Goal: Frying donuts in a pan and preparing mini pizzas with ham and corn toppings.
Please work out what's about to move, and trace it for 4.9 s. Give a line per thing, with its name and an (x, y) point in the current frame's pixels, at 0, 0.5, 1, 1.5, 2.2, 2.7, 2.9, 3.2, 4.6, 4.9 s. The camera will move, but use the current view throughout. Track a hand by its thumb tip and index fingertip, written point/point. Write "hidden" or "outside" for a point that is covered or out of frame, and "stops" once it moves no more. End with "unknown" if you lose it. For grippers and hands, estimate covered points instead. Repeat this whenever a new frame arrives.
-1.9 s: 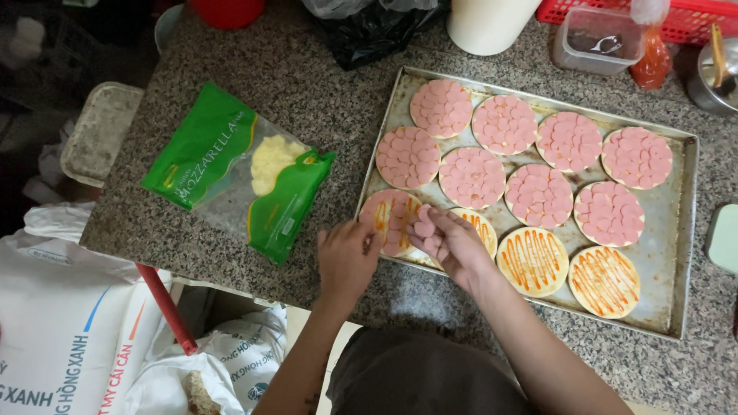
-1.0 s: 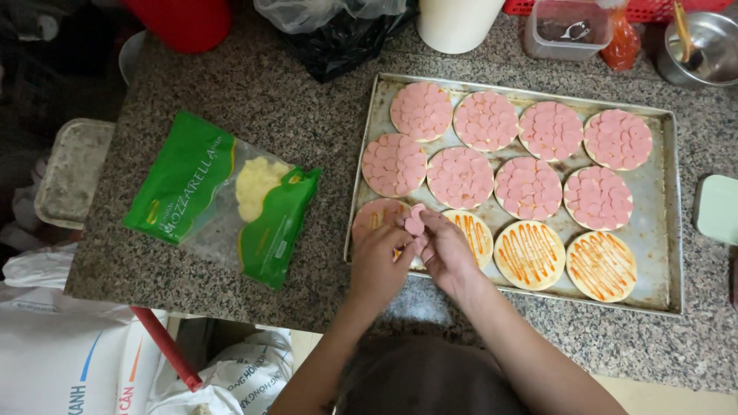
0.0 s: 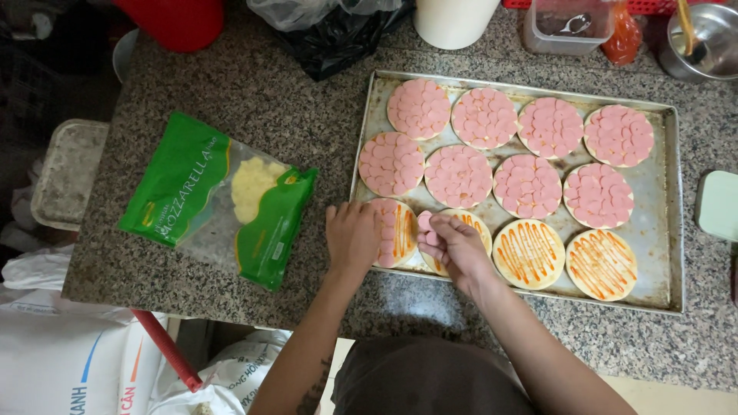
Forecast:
handful of pink ham slices: (428, 227) (416, 232) (419, 232) (424, 238) (411, 234) (418, 233) (419, 231) (418, 231) (404, 237) (400, 234)
left hand: (380, 210)/(371, 217) (405, 225)/(405, 216) (373, 223)/(368, 226) (375, 224)/(367, 230) (400, 229)/(396, 218) (359, 224)/(358, 227) (377, 237)/(373, 242) (375, 233)/(365, 243) (368, 215)/(362, 220) (378, 215)/(374, 224)
right hand: (435, 219)/(430, 219) (421, 219)/(415, 220) (423, 221)/(417, 221) (423, 226)/(417, 218) (409, 222)/(405, 218) (416, 220)/(411, 218) (419, 220)/(414, 217) (417, 224)/(413, 218) (402, 234)/(400, 229) (405, 222)/(401, 225)

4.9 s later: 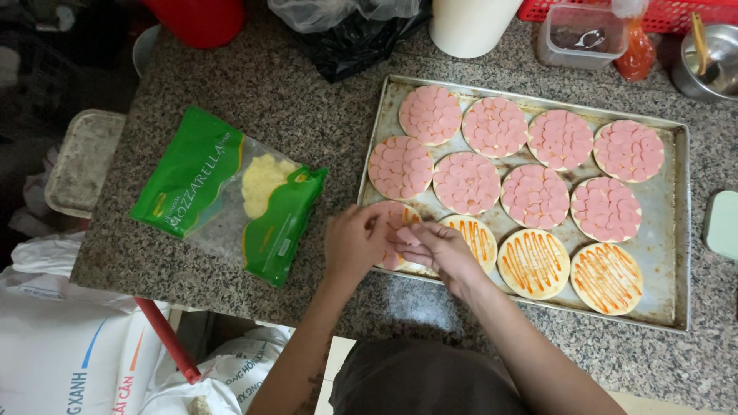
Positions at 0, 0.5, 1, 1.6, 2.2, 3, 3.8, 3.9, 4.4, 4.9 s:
handful of pink ham slices: (407, 236) (414, 233) (415, 235) (409, 240) (429, 238) (440, 240) stops
left hand: (386, 216)/(381, 225) (385, 218)/(379, 225) (370, 229)/(368, 236) (400, 235)/(397, 224) (419, 234)/(413, 234) (409, 216)/(401, 219) (412, 224)/(405, 233) (403, 223)/(400, 227) (416, 227)/(403, 229) (422, 225)/(409, 235)
right hand: (413, 225)/(408, 228) (419, 224)/(411, 225) (418, 235)/(413, 227) (418, 236)/(410, 230) (432, 233)/(428, 229) (446, 238)/(441, 232) (442, 242)/(432, 236) (448, 240)/(439, 233) (445, 244)/(442, 238) (448, 236)/(439, 238)

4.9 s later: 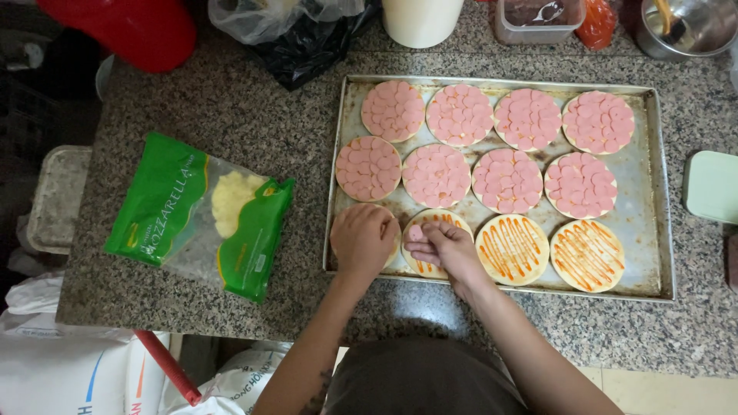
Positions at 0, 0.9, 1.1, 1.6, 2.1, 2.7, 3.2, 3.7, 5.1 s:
handful of pink ham slices: hidden hidden hidden hidden outside outside outside outside (529, 254)
left hand: (397, 218)/(386, 229) (394, 230)/(386, 238) (393, 230)/(386, 236) (403, 219)/(396, 218) (587, 218)/(568, 225) (683, 251)/(674, 245) (675, 257)/(668, 248) (688, 257)/(680, 252) (530, 250)/(527, 250)
right hand: (426, 226)/(417, 228) (437, 217)/(427, 218) (437, 219)/(427, 219) (478, 216)/(466, 215) outside outside outside outside (532, 227)/(520, 232)

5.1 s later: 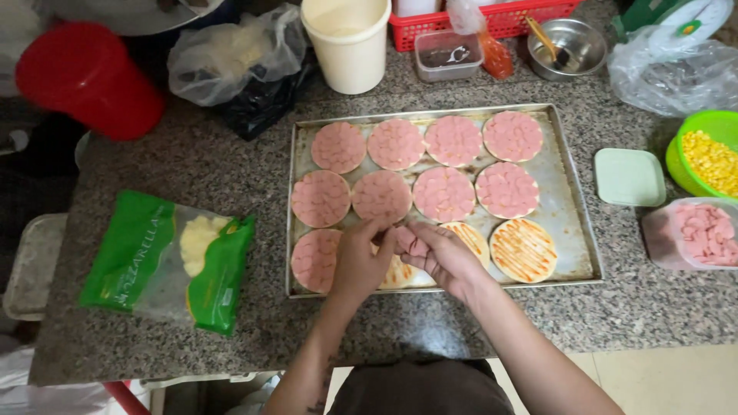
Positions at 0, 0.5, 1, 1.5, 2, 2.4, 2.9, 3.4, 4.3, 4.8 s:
handful of pink ham slices: (407, 241) (368, 252) (362, 265) (365, 264) (371, 267) (369, 264) (360, 261) (362, 266) (360, 265) (348, 265)
left hand: (398, 232)/(398, 234) (357, 244)/(355, 240) (343, 253)/(342, 249) (320, 270)/(317, 278) (333, 269)/(324, 274) (330, 272)/(321, 277) (333, 267)/(324, 275) (357, 264)/(353, 266) (353, 261)/(347, 259) (336, 258)/(341, 259)
right hand: (411, 221)/(405, 227) (365, 247)/(361, 239) (352, 257)/(351, 249) (364, 254)/(358, 249) (368, 257)/(365, 251) (370, 247)/(365, 249) (369, 242)/(356, 252) (364, 240)/(357, 249) (362, 246)/(362, 251) (356, 249)/(351, 250)

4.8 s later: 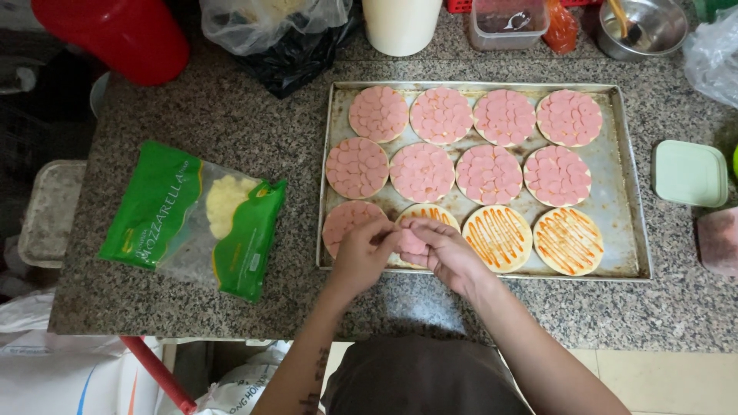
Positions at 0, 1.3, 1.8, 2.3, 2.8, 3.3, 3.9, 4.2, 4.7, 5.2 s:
left hand: (397, 232)/(401, 233) (346, 242)/(341, 255) (367, 252)/(362, 256) (368, 245)/(359, 258) (386, 244)/(381, 247) (383, 239)/(375, 243) (381, 241)/(378, 244) (350, 228)/(347, 228) (366, 223)/(359, 231) (367, 218)/(358, 233)
right hand: (413, 223)/(405, 223) (403, 235)/(400, 233) (406, 245)/(400, 235) (405, 237)/(401, 236) (400, 239)/(396, 240) (398, 236)/(394, 239) (400, 231)/(396, 234) (409, 232)/(407, 229) (407, 234)/(407, 227) (405, 236)/(403, 229)

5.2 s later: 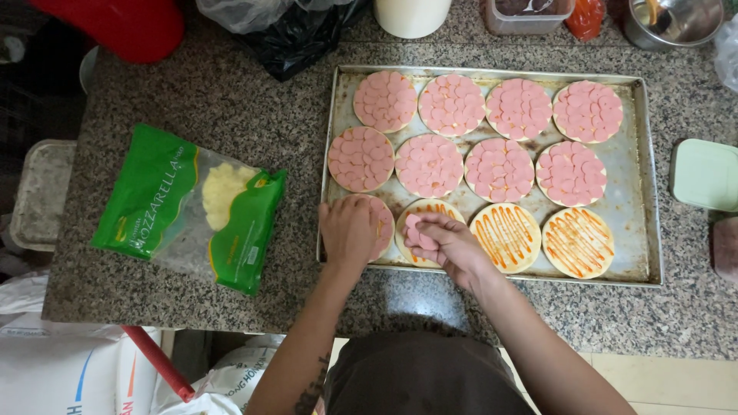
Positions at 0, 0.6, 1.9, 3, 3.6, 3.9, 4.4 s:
handful of pink ham slices: (420, 234) (416, 238) (418, 234) (435, 236) (533, 231) (550, 241) (514, 228)
left hand: (377, 204)/(367, 219) (379, 217)/(374, 220) (395, 224)/(384, 229) (403, 243)/(402, 248) (516, 256)/(510, 249) (557, 247)/(557, 231) (470, 219)/(462, 222)
right hand: (417, 225)/(415, 217) (410, 231)/(406, 223) (418, 225)/(413, 215) (437, 221)/(428, 225) (537, 215)/(522, 216) (550, 219)/(537, 218) (519, 212)/(509, 215)

